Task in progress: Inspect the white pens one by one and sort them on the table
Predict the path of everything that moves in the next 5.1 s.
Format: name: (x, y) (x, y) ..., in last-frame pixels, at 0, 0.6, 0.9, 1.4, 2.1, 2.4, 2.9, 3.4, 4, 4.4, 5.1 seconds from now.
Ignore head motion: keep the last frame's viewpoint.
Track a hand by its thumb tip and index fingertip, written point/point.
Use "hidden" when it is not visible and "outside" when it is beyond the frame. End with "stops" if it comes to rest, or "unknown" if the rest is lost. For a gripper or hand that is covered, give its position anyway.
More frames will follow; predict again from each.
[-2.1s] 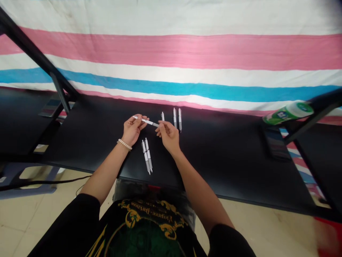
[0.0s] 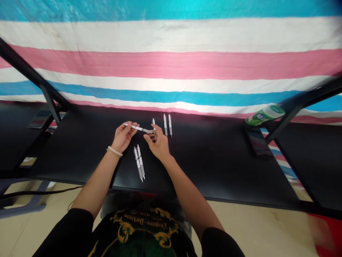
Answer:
white pen with grey grip: (138, 128) (137, 130) (137, 130) (136, 130) (122, 136) (122, 137) (128, 133) (155, 130) (154, 130) (160, 128) (161, 129)
white pen with grey grip: (154, 123) (154, 123) (154, 123) (154, 123) (154, 123) (154, 123) (154, 123) (154, 123) (158, 126) (163, 125) (164, 126)
left hand: (131, 123)/(131, 123) (131, 123)/(131, 123) (132, 123)/(132, 123) (131, 123)/(131, 123) (112, 119)/(120, 129) (110, 121)/(116, 132) (112, 119)/(125, 127) (118, 121)/(125, 122) (129, 125)/(127, 128) (130, 125)/(128, 127) (135, 129)/(126, 132)
right hand: (147, 134)/(148, 127) (147, 134)/(148, 135) (147, 135)/(146, 136) (147, 135)/(145, 135) (143, 138)/(142, 141) (146, 137)/(146, 143) (137, 147)/(133, 143) (157, 135)/(154, 132) (154, 136)/(152, 133) (157, 134)/(157, 129) (143, 158)/(136, 156)

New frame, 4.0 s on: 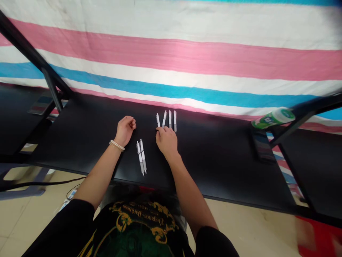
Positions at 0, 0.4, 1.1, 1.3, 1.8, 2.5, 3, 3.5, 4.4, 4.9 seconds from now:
white pen with grey grip: (159, 125) (166, 124) stops
white pen with grey grip: (144, 156) (144, 156) (144, 156) (139, 158) (145, 148) (141, 126) stops
left hand: (133, 118)/(131, 121) (135, 119)/(132, 120) (140, 123)/(130, 125) (140, 124)/(129, 126) (138, 118)/(135, 122) (138, 118)/(138, 119) (137, 117)/(137, 117) stops
right hand: (158, 132)/(156, 129) (162, 129)/(161, 125) (145, 152)/(138, 150) (142, 159)/(137, 158) (144, 151)/(143, 150) (149, 131)/(145, 131) (150, 130)/(148, 126) (150, 131)/(150, 126) (153, 129)/(152, 127) (152, 128)/(151, 132)

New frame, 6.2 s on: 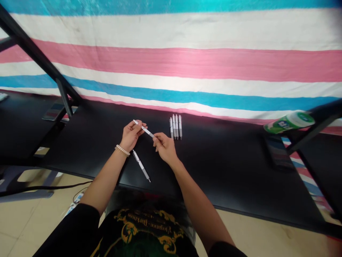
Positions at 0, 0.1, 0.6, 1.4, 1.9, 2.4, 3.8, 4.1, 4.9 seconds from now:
white pen with grey grip: (146, 131) (145, 131) (135, 137) (138, 135) (166, 129) stops
white pen with grey grip: (142, 166) (142, 166) (142, 166) (142, 166) (142, 166) (141, 170) (145, 131) stops
left hand: (141, 122)/(141, 122) (140, 121)/(140, 121) (125, 119)/(128, 129) (126, 116)/(138, 124) (128, 118)/(137, 121) (126, 119)/(123, 129) (141, 122)/(141, 122) (138, 121)/(138, 121) (137, 120)/(137, 121)
right hand: (154, 137)/(152, 138) (151, 139)/(149, 139) (147, 141)/(146, 144) (141, 150)/(138, 150) (160, 139)/(158, 138) (139, 175)/(142, 174) (150, 138)/(148, 133) (150, 138)/(149, 135) (152, 136)/(152, 131)

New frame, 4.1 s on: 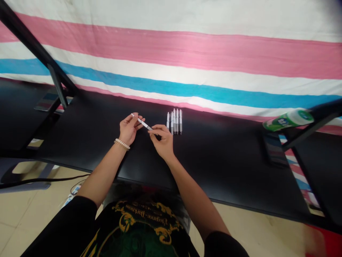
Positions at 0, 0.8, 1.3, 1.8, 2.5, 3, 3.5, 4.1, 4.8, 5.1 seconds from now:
white pen with grey grip: (144, 124) (143, 123) (143, 123) (144, 123) (143, 123) (143, 124) (143, 124) (139, 129) (134, 131) (135, 132)
left hand: (138, 114)/(138, 114) (137, 113)/(137, 114) (136, 113)/(136, 114) (138, 114)/(137, 115) (137, 113)/(136, 114) (138, 114)/(137, 115) (139, 114)/(138, 115) (136, 111)/(138, 112) (124, 113)/(132, 116) (125, 113)/(133, 117)
right hand: (150, 132)/(149, 129) (153, 130)/(152, 125) (154, 130)/(152, 126) (154, 130)/(153, 127) (151, 130)/(151, 129) (150, 131)/(149, 133) (150, 132)/(147, 135) (145, 137)/(144, 146) (147, 134)/(144, 139) (146, 135)/(145, 140)

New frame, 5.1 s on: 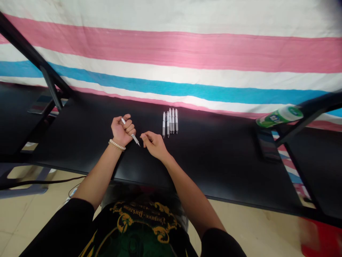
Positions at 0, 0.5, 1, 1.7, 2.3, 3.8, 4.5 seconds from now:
white pen with grey grip: (168, 124) (168, 124) (168, 124) (168, 124) (168, 124) (155, 129) (155, 131)
white pen with grey grip: (170, 121) (170, 121) (170, 121) (170, 121) (170, 121) (159, 127) (159, 127)
white pen with grey grip: (173, 121) (173, 121) (173, 121) (173, 121) (173, 121) (163, 126) (163, 125)
white pen with grey grip: (176, 121) (176, 121) (176, 121) (176, 121) (176, 121) (165, 126) (168, 129)
white pen with grey grip: (164, 124) (164, 124) (164, 124) (164, 124) (164, 124) (154, 129) (153, 128)
white pen with grey grip: (130, 132) (130, 132) (130, 132) (138, 126) (150, 125) (150, 129) (151, 128)
left hand: (121, 114)/(128, 117) (120, 113)/(129, 118) (119, 113)/(125, 119) (128, 112)/(138, 114) (141, 121)/(145, 119) (150, 132)/(150, 132) (151, 133)/(151, 133)
right hand: (142, 135)/(141, 140) (141, 135)/(141, 141) (141, 136)/(141, 141) (141, 143)/(137, 142) (150, 135)/(149, 129) (159, 133)/(158, 128) (165, 135)/(164, 132)

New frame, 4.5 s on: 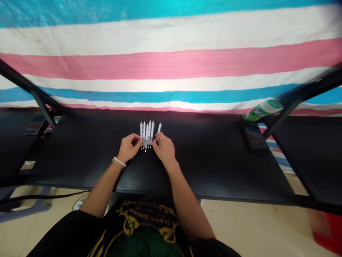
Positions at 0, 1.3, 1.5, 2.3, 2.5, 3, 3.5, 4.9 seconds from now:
white pen with grey grip: (158, 133) (138, 132) stops
left hand: (142, 140)/(142, 140) (135, 125)/(136, 127) (135, 127)/(133, 128) (134, 126)/(135, 125) (135, 126)/(135, 127) (133, 125)/(135, 129) (131, 125)/(131, 125) (133, 125)/(133, 125)
right hand: (156, 140)/(155, 137) (148, 135)/(146, 137) (147, 136)/(144, 136) (151, 133)/(147, 138) (150, 134)/(147, 137) (148, 139)/(143, 135) (148, 135)/(149, 129) (149, 136)/(147, 134)

